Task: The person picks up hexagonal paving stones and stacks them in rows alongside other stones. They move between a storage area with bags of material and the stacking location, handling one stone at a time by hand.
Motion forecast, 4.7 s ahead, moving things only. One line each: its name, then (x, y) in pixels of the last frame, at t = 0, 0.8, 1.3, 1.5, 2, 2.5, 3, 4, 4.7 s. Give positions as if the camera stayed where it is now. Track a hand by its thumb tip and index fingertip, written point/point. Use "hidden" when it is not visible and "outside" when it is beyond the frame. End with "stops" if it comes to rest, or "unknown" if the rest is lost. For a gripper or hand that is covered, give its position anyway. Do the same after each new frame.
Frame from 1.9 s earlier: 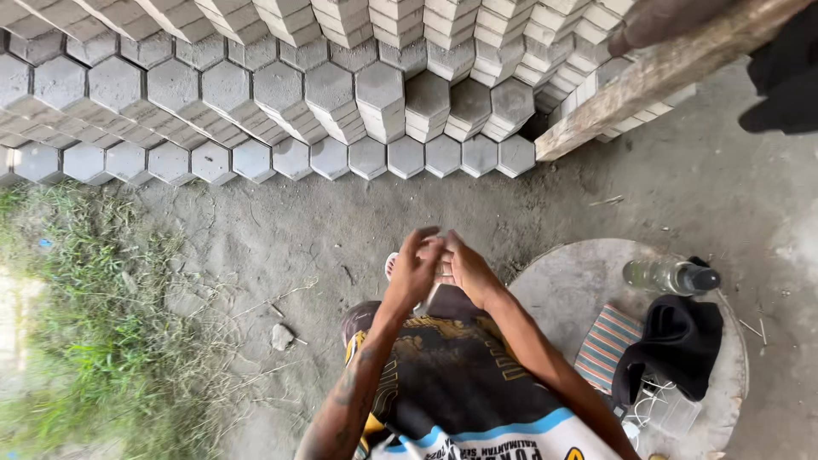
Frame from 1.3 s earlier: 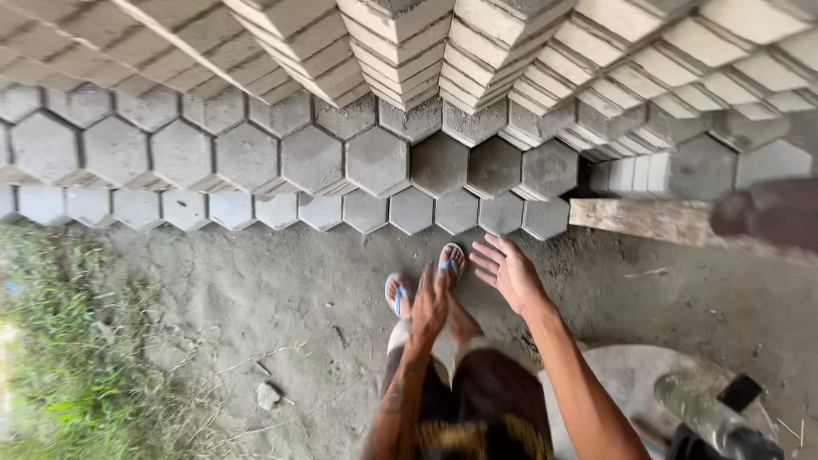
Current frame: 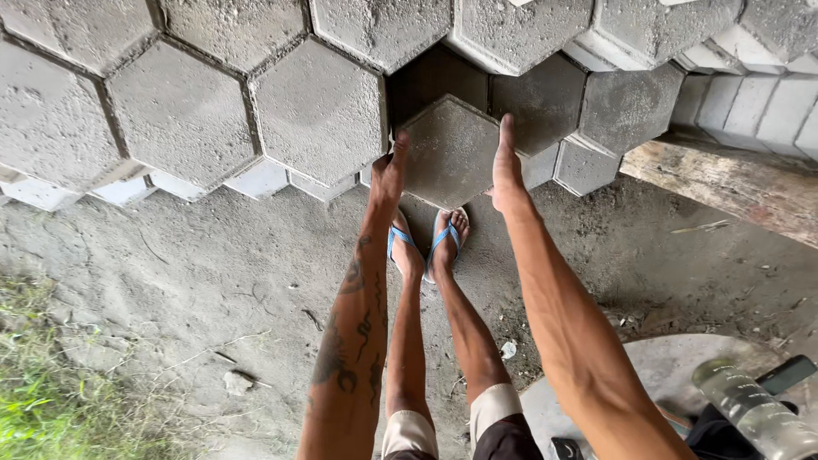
dark gray hexagonal paving stone: (449, 151) outside outside outside outside outside outside outside outside
left hand: (402, 138)/(402, 177) outside unknown
right hand: (504, 107)/(507, 136) outside outside outside outside outside outside outside outside

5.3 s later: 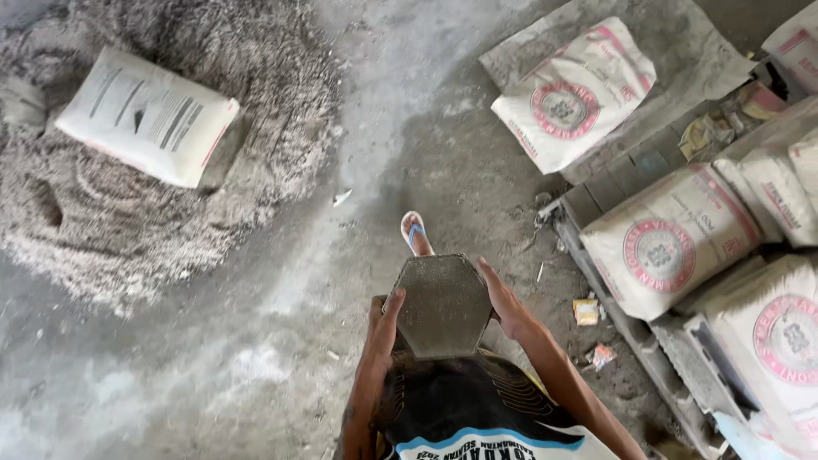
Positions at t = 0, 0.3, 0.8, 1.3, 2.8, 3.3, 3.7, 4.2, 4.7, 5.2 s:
dark gray hexagonal paving stone: (441, 305) (446, 137) outside outside outside outside outside outside outside outside
left hand: (405, 285)/(393, 295) (408, 103)/(406, 134) outside outside outside outside outside outside outside outside
right hand: (479, 259)/(482, 262) (490, 90)/(490, 118) outside outside outside outside outside outside outside outside

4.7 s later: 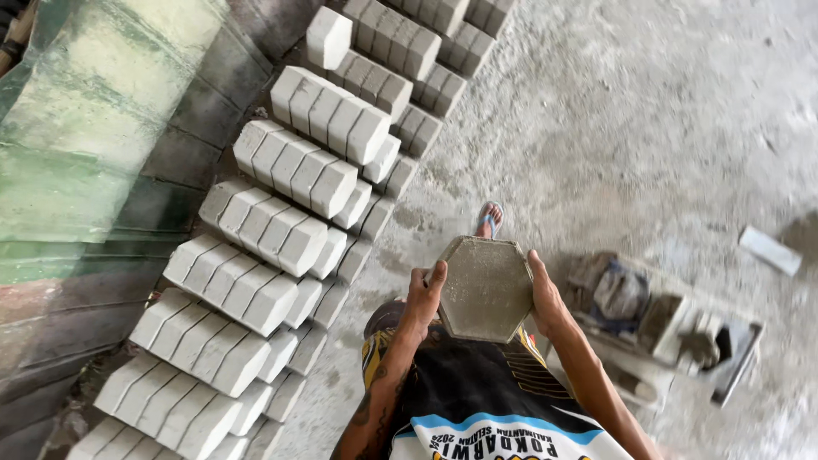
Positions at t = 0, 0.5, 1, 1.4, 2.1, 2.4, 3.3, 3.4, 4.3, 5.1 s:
dark gray hexagonal paving stone: (486, 289) (494, 129) (447, 33) (408, 29) (372, 70) (364, 58) (350, 56) stops
left hand: (441, 261)/(437, 276) (447, 140)/(451, 165) (410, 35)/(420, 70) (378, 28)/(380, 58) (338, 65)/(359, 89) (331, 50)/(348, 85) (338, 41)/(333, 75) (337, 41)/(333, 75) (322, 27)/(313, 65) (330, 32)/(316, 67)
right hand: (526, 241)/(523, 254) (482, 26)/(489, 69) outside outside (362, 38)/(382, 54) (352, 20)/(373, 42) (346, 32)/(360, 34) (344, 31)/(358, 33) (331, 20)/(347, 19) (337, 21)/(352, 18)

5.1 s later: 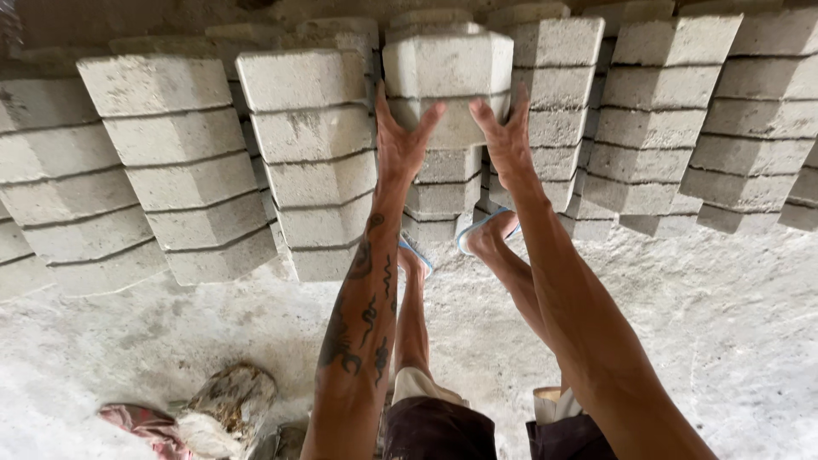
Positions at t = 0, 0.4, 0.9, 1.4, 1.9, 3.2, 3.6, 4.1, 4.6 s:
dark gray hexagonal paving stone: (450, 123) (448, 128) (446, 130) (434, 108) (434, 108) hidden hidden hidden hidden
left hand: (441, 103)/(378, 83) (439, 115)/(388, 110) (441, 152)/(390, 145) (440, 387)/(440, 320) outside outside outside outside outside
right hand: (472, 103)/(521, 83) (473, 107)/(511, 103) (477, 134)/(509, 130) (438, 308)/(387, 312) outside outside outside outside outside

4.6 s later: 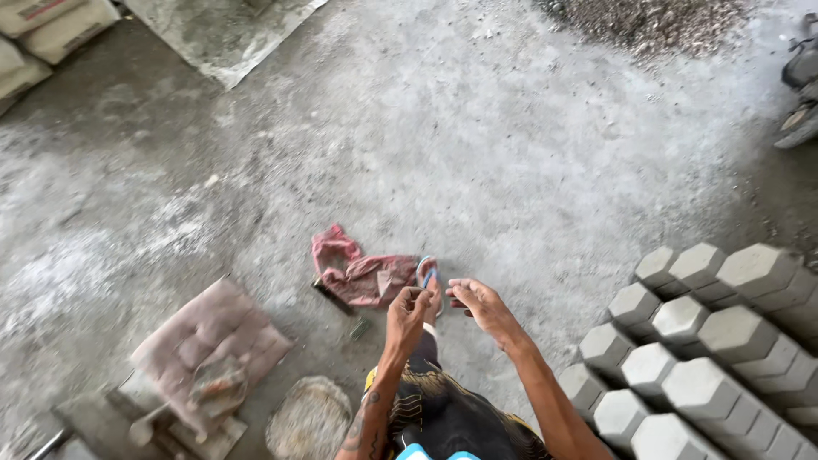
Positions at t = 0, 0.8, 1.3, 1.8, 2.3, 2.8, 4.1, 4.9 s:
left hand: (426, 296)/(428, 301) outside outside outside outside outside outside outside
right hand: (454, 293)/(447, 289) outside outside outside outside outside outside outside

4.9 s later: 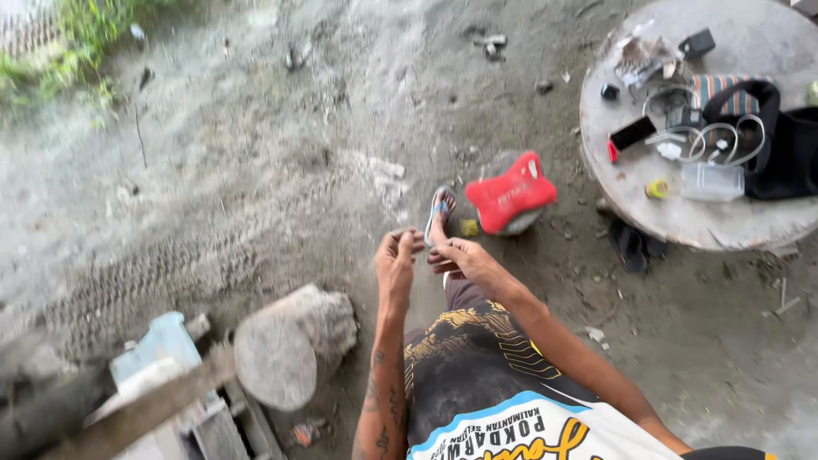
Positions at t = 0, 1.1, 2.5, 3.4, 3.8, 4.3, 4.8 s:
left hand: (410, 233)/(416, 231) outside outside outside outside outside outside
right hand: (436, 245)/(431, 251) outside outside outside outside outside outside

